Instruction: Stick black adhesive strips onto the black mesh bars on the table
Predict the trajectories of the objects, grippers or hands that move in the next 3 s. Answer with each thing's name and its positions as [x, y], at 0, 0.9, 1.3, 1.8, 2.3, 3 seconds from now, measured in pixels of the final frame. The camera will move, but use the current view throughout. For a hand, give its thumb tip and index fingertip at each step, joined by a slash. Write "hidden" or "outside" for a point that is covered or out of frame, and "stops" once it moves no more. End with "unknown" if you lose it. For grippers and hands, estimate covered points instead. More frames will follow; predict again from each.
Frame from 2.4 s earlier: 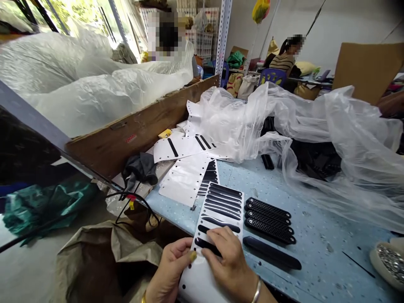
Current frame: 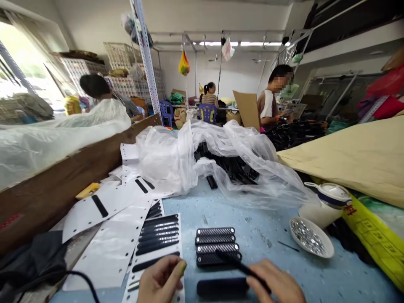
black adhesive strip: [244, 269] [235, 255] [219, 260] [216, 262] stops
left hand: [187, 258]/[186, 266] [200, 261]/[201, 256] [200, 266]/[204, 259] [199, 267]/[203, 261] [200, 266]/[204, 260] [199, 265]/[203, 254]
right hand: [250, 273]/[244, 268] [244, 258]/[238, 254] [235, 261]/[229, 257] [232, 264]/[226, 258] [229, 262]/[224, 259] [229, 261]/[224, 257]

